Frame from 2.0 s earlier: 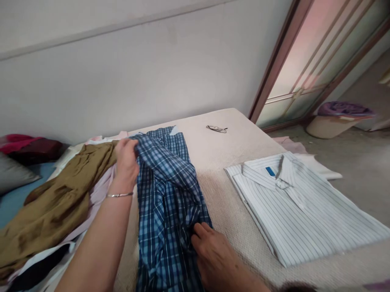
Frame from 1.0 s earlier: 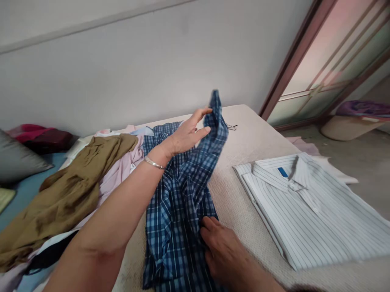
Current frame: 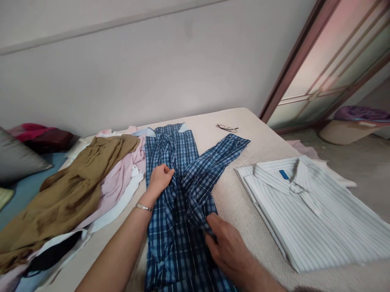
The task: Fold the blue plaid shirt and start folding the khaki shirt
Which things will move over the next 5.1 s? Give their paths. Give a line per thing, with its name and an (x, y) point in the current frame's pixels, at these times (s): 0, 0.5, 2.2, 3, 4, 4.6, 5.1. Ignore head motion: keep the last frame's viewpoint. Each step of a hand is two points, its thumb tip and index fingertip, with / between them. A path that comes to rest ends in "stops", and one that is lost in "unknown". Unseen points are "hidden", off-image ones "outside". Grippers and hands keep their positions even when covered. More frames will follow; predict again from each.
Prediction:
blue plaid shirt: (180, 201) (189, 201) (180, 194) (180, 180) (181, 202) stops
left hand: (173, 169)/(169, 174) (180, 175)/(178, 174) (177, 142)/(179, 134) (231, 143)/(230, 145) unknown
right hand: (210, 230)/(208, 235) (236, 207)/(228, 203) (207, 253)/(206, 254) (206, 252)/(202, 249) (244, 238)/(246, 241) (251, 244)/(251, 244) (235, 218)/(246, 238)

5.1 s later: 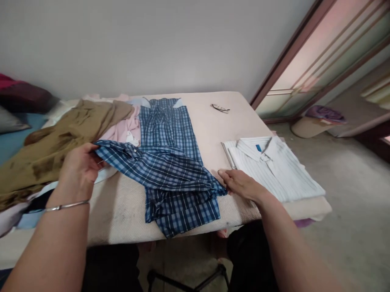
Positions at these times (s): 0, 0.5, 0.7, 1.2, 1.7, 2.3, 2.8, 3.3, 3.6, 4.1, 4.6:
left hand: (101, 147)/(102, 144) (87, 145)/(84, 142) (90, 145)/(86, 143) (98, 145)/(96, 141) (93, 146)/(92, 141) (92, 148)/(94, 146) (95, 148)/(92, 146) (115, 157)/(101, 158) (156, 187)/(151, 183) (143, 176)/(147, 177) (149, 193)/(158, 190)
right hand: (219, 172)/(225, 186) (210, 175)/(216, 182) (207, 161)/(212, 169) (205, 159)/(204, 163) (206, 159)/(207, 163) (195, 139)/(200, 141) (215, 167)/(218, 178) (219, 188)/(219, 183) (216, 187)/(217, 182) (219, 191)/(219, 183) (218, 178)/(222, 177)

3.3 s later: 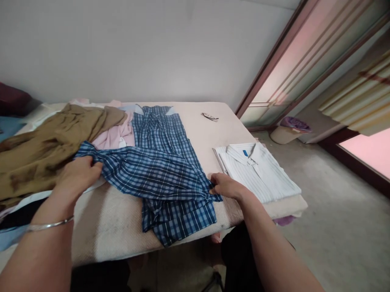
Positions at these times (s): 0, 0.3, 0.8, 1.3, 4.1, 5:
left hand: (107, 165)/(92, 166) (152, 195)/(147, 191) (138, 183)/(142, 184) (144, 201)/(153, 198) unknown
right hand: (213, 192)/(212, 187) (210, 191)/(210, 187) (213, 195)/(212, 188) (211, 183)/(215, 181) (168, 120)/(170, 118) (195, 175)/(199, 162)

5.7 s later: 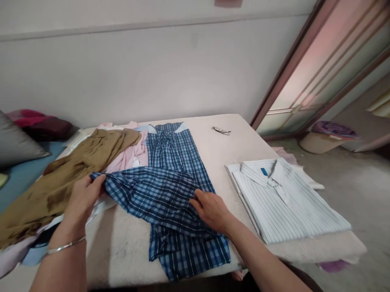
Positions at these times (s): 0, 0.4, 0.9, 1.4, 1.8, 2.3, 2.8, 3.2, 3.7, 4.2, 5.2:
blue plaid shirt: (179, 193) (184, 191) (183, 183) (181, 181) (182, 189) (183, 190) (180, 186) (180, 187) (179, 188) (180, 190) (181, 192)
left hand: (107, 177)/(104, 182) (117, 134)/(116, 131) (172, 124)/(172, 124) (181, 137)/(181, 137) (190, 151)/(187, 144) (202, 195)/(204, 180) (157, 203)/(149, 212) (159, 200)/(154, 200) (178, 222)/(173, 224) (228, 270)/(227, 248) (228, 259)/(218, 262)
right hand: (191, 200)/(195, 203) (186, 203)/(193, 214) (203, 209)/(200, 206) (206, 199)/(205, 204) (214, 205)/(220, 203) (216, 201)/(215, 207) (209, 205)/(212, 211) (207, 203)/(210, 211) (206, 204)/(212, 211) (201, 207)/(208, 212) (199, 205)/(203, 207)

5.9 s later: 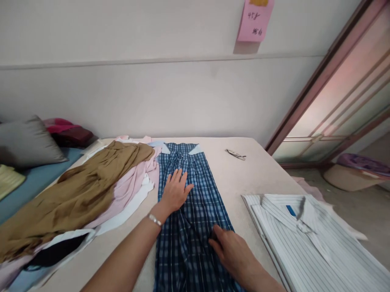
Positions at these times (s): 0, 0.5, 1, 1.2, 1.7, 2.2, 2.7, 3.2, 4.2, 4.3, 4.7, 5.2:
blue plaid shirt: (190, 211) (194, 204) (191, 202) (190, 200) (191, 203) (191, 203) (191, 203) (191, 206) (189, 207) (190, 207) (190, 209) (190, 215)
left hand: (192, 184)/(187, 172) (190, 171)/(185, 161) (169, 160)/(168, 158) (163, 160)/(161, 160) (164, 160)/(162, 158) (167, 159)/(167, 159) (167, 169)/(160, 168) (166, 169)/(166, 163) (160, 172)/(161, 161) (159, 168)/(157, 161) (180, 167)/(179, 159) (183, 174)/(184, 164)

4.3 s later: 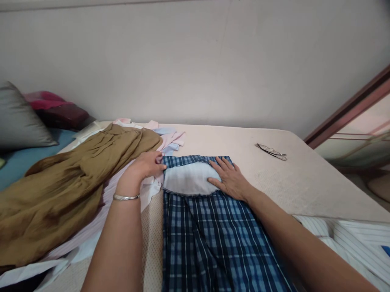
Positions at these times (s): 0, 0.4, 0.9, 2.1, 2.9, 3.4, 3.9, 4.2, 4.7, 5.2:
blue plaid shirt: (210, 227) (211, 229) (209, 235) outside outside outside hidden outside (219, 276) (224, 283)
left hand: (167, 164)/(165, 153) (196, 164)/(195, 152) (199, 174)/(200, 160) (169, 286)/(170, 268) outside outside unknown
right hand: (210, 177)/(210, 160) (208, 175)/(208, 159) (204, 179)/(205, 162) (200, 198)/(204, 176) outside outside unknown

